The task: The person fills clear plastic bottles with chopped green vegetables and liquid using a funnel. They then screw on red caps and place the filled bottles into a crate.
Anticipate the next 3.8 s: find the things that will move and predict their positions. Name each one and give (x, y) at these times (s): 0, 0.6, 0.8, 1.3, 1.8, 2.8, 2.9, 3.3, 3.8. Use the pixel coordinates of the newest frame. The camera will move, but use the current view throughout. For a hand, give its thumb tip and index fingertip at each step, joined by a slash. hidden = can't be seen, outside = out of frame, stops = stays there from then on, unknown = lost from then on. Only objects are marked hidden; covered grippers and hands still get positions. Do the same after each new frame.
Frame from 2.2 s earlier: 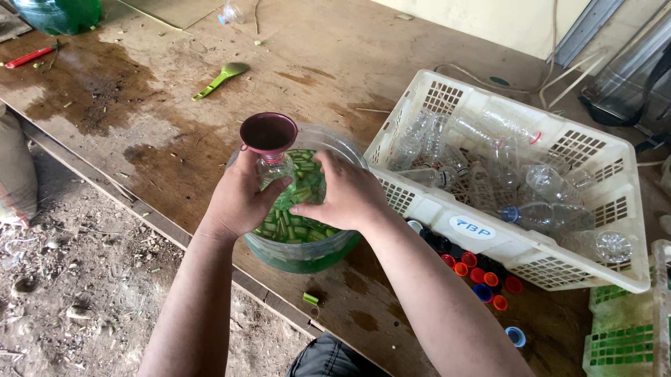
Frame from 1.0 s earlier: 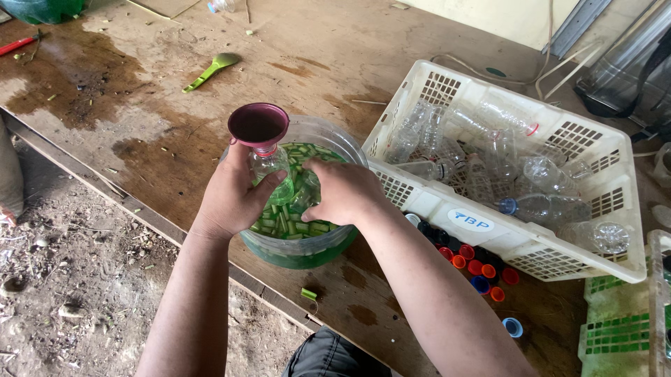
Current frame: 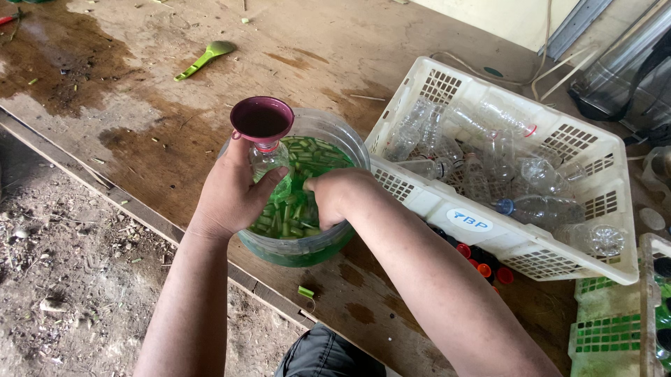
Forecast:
maroon plastic funnel: (262, 119) (253, 114) (253, 113) (256, 113) (266, 117) (283, 132) (284, 132) (267, 121) (265, 117)
clear plastic bottle with red neck ring: (268, 169) (264, 165) (261, 163) (265, 164) (270, 168) (278, 180) (278, 180) (270, 172) (270, 169)
clear plastic scoop cup: (308, 201) (305, 195) (310, 187) (321, 184) (344, 160) (328, 118) (326, 118) (348, 141) (315, 177)
left hand: (284, 171)/(261, 121) (278, 164)/(253, 117) (277, 163)/(252, 117) (281, 161)/(256, 116) (285, 166)/(262, 119) (290, 181)/(276, 129) (290, 181)/(277, 128) (286, 170)/(264, 123) (285, 166)/(263, 120)
right hand: (330, 229)/(309, 186) (315, 218)/(293, 181) (317, 211)/(303, 174) (322, 192)/(320, 166) (332, 155)/(344, 120) (339, 134)/(325, 99) (335, 132)/(321, 96) (331, 126)/(346, 101) (315, 193)/(320, 175)

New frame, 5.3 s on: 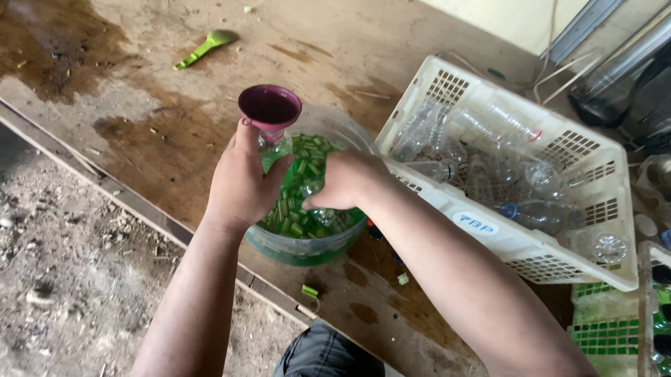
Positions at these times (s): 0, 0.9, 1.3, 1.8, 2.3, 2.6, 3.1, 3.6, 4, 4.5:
maroon plastic funnel: (269, 107) (261, 106) (273, 110) (297, 126) (298, 126) (298, 126) (300, 126) (301, 126) (302, 127) (293, 123)
clear plastic bottle with red neck ring: (273, 161) (270, 158) (273, 160) (288, 173) (289, 173) (289, 174) (290, 173) (291, 173) (290, 174) (287, 169)
clear plastic scoop cup: (321, 201) (316, 179) (353, 144) (352, 121) (337, 117) (330, 118) (335, 113) (329, 109) (321, 114) (342, 125)
left hand: (289, 157)/(266, 113) (286, 153)/(258, 121) (287, 158)/(262, 119) (300, 177)/(285, 127) (301, 179)/(284, 125) (302, 179)/(285, 127) (302, 179)/(285, 126) (302, 178)/(285, 128) (302, 180)/(286, 134) (299, 173)/(283, 125)
right hand: (310, 210)/(330, 179) (322, 207)/(314, 160) (350, 168)/(338, 110) (371, 158)/(337, 92) (363, 153)/(331, 96) (359, 151)/(328, 99) (363, 144)/(341, 86) (363, 140)/(336, 82) (357, 113)/(320, 72) (346, 162)/(339, 95)

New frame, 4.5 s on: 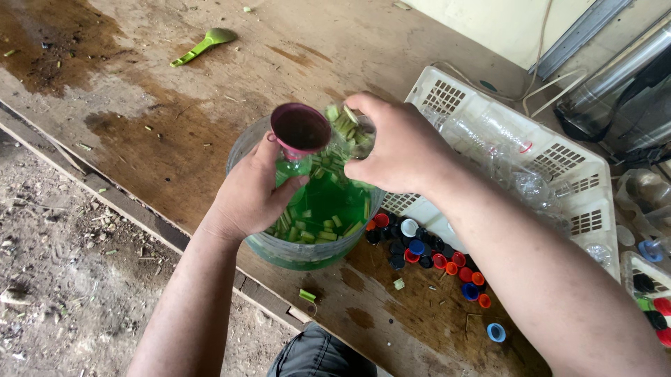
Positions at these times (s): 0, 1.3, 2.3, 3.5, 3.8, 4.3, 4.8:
clear plastic scoop cup: (351, 134) (334, 208) (334, 208) (327, 201) (325, 200) (324, 176) (344, 159)
right hand: (352, 170)/(347, 104) (310, 193)/(335, 133) (298, 155)/(321, 92) (314, 211)/(349, 186) (324, 225)/(333, 167) (322, 194)/(333, 159) (347, 159)/(370, 124)

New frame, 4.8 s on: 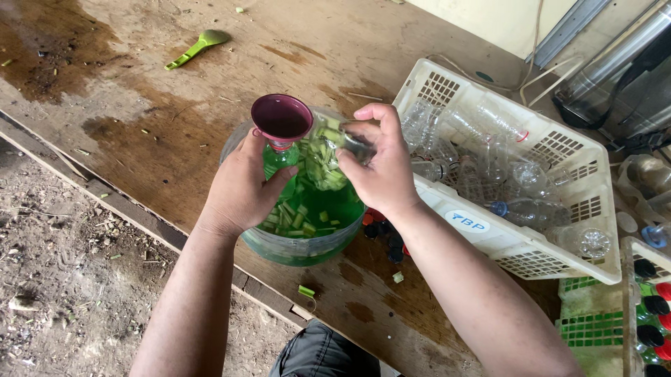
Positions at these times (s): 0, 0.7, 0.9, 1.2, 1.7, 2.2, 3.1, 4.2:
maroon plastic funnel: (282, 118) (286, 121) (288, 123) (288, 123) (287, 122) (284, 121) (284, 113) (296, 101)
clear plastic scoop cup: (335, 153) (337, 115) (313, 117) (307, 116) (339, 111) (323, 177) (326, 190) (326, 190)
right hand: (338, 154)/(360, 117) (353, 126)/(340, 103) (340, 120)/(323, 106) (341, 122)/(321, 102) (352, 120)/(345, 99) (328, 180)/(328, 154) (279, 143)/(294, 84) (286, 130)/(313, 84)

